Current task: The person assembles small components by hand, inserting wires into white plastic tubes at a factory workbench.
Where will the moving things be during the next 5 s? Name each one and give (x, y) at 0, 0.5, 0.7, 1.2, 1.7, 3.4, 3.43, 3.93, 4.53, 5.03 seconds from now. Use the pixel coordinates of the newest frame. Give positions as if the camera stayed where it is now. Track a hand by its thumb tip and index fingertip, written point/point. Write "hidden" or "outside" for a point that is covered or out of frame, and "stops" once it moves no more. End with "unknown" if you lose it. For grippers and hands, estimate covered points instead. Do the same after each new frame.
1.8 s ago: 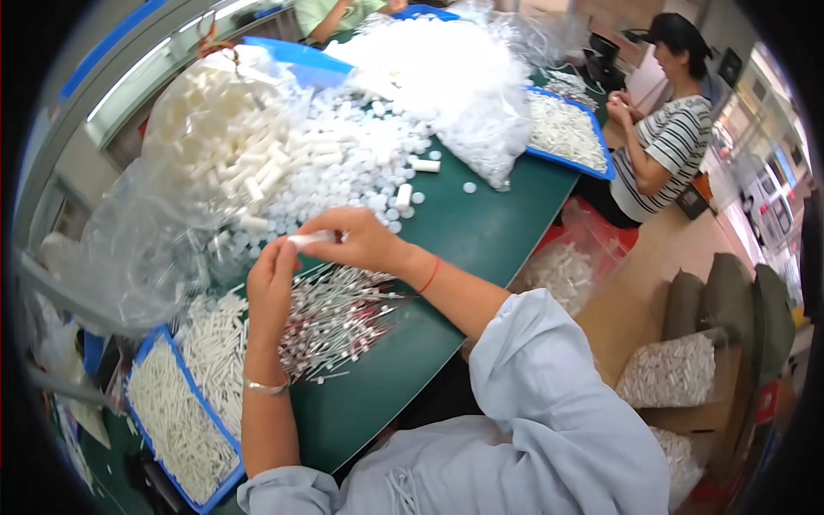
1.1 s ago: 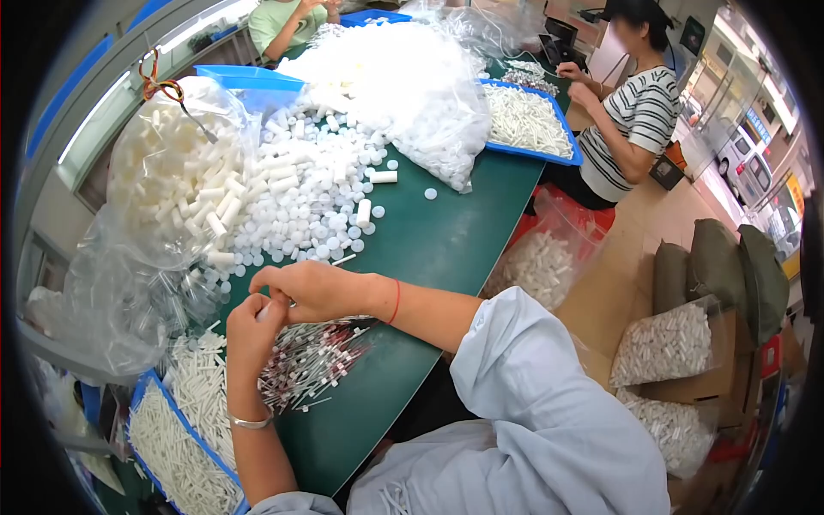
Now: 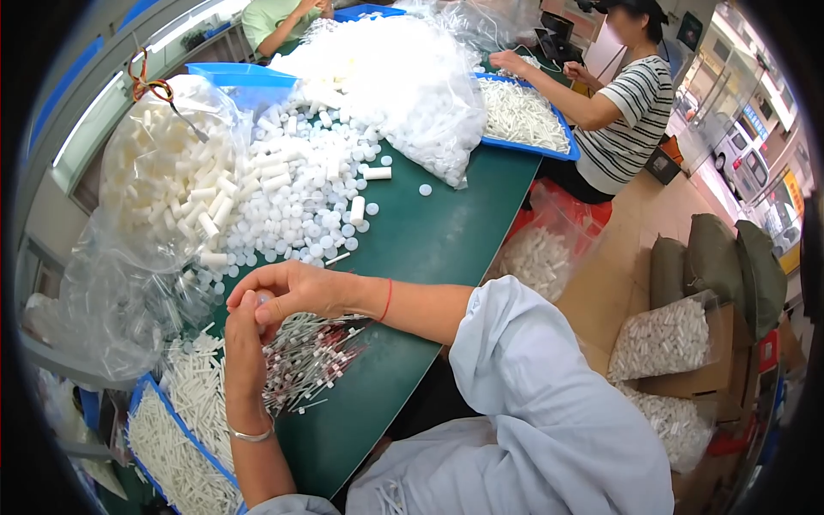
white cylinder assembly in clear casing: (263, 303) (253, 326) (269, 305) (258, 305) (300, 229) hidden hidden hidden hidden hidden
thin wired component with red lead: hidden hidden hidden hidden hidden (276, 285) (275, 283) (267, 260) (273, 256) (272, 268)
thin white sleeve tube: hidden hidden hidden hidden hidden hidden hidden (243, 296) (265, 280) (269, 279)
left hand: (245, 290)/(267, 316) (234, 291)/(256, 307) (247, 277)/(275, 295) (237, 276)/(268, 287) (195, 285)/(199, 291) (223, 325)/(219, 325) (226, 330)/(223, 333) (243, 301)/(245, 298) (266, 285)/(270, 280) (268, 285)/(272, 280)
right hand: (257, 318)/(233, 304) (249, 297)/(224, 299) (265, 279)/(241, 275) (279, 323)/(236, 281) (311, 259)/(286, 200) (277, 290)/(281, 285) (277, 287)/(282, 281) (273, 246)/(270, 245) (282, 240)/(276, 240) (278, 267)/(276, 260)

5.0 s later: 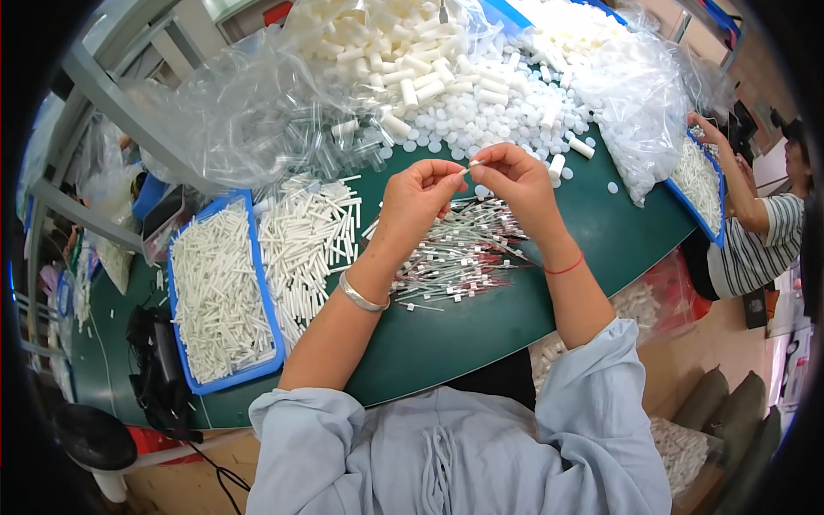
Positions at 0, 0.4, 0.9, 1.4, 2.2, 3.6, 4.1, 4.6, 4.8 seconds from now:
thin wired component with red lead: (472, 164) (471, 165) (468, 170) (460, 180) (494, 146) (470, 164) (468, 170) (466, 175) (466, 176)
round translucent white cap: hidden hidden hidden hidden (427, 136) (445, 162) (444, 168) (456, 176) (457, 178)
left hand: (461, 176)/(462, 174) (461, 180)/(458, 175) (466, 177)/(458, 179) (458, 169)/(454, 162) (428, 144)/(431, 130) (443, 164)/(446, 151) (442, 167)/(447, 159) (448, 171)/(456, 177) (450, 172)/(458, 176)
right hand: (481, 166)/(480, 160) (474, 173)/(473, 167) (474, 176)/(470, 171) (461, 187)/(461, 179) (500, 154)/(497, 148) (481, 170)/(479, 164) (480, 173)/(478, 164) (474, 176)/(473, 169) (475, 178)/(475, 172)

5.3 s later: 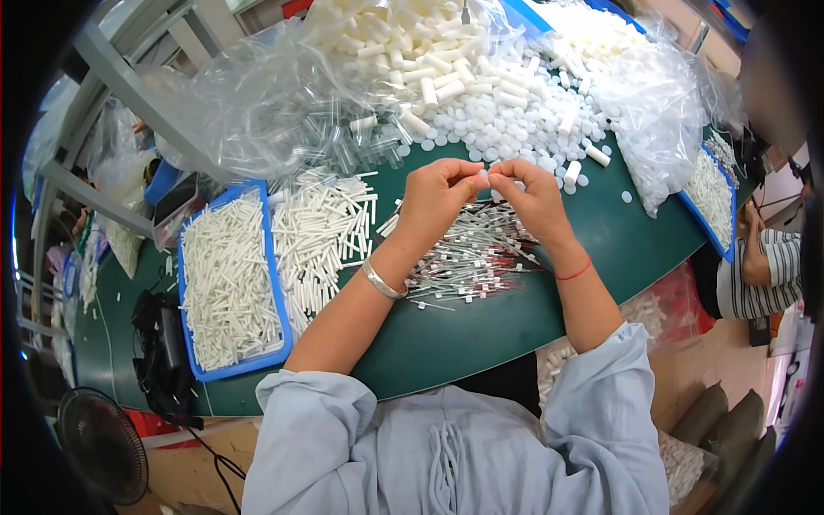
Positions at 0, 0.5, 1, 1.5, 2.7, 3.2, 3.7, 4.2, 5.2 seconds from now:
thin wired component with red lead: (488, 171) (503, 163) (501, 157) (473, 186) hidden hidden hidden hidden hidden
round translucent white cap: (484, 175) (496, 165) (491, 155) (475, 188) (501, 185) (515, 171) (502, 179) (487, 188) (477, 200)
white foam cylinder: (415, 122) (440, 143) (464, 164) (457, 188) (479, 177) (495, 160) (468, 200) (480, 195) (471, 207)
clear plastic tube casing: hidden hidden hidden hidden hidden (458, 156) (462, 200) (478, 196) (471, 207)
left hand: (483, 178)/(480, 169) (413, 125)/(416, 117) (461, 154)/(466, 159) (453, 175)/(458, 177) (396, 146)/(389, 133) (471, 169)/(471, 155) (486, 204)/(463, 199) (480, 169)/(480, 198) (476, 171)/(482, 211)
right hand: (493, 179)/(492, 177) (506, 165)/(504, 166) (510, 158)/(508, 160) (479, 195)/(480, 186) (481, 186)/(485, 168) (498, 169)/(497, 156) (477, 209)/(471, 185) (483, 198)/(475, 173) (488, 184)/(457, 171)

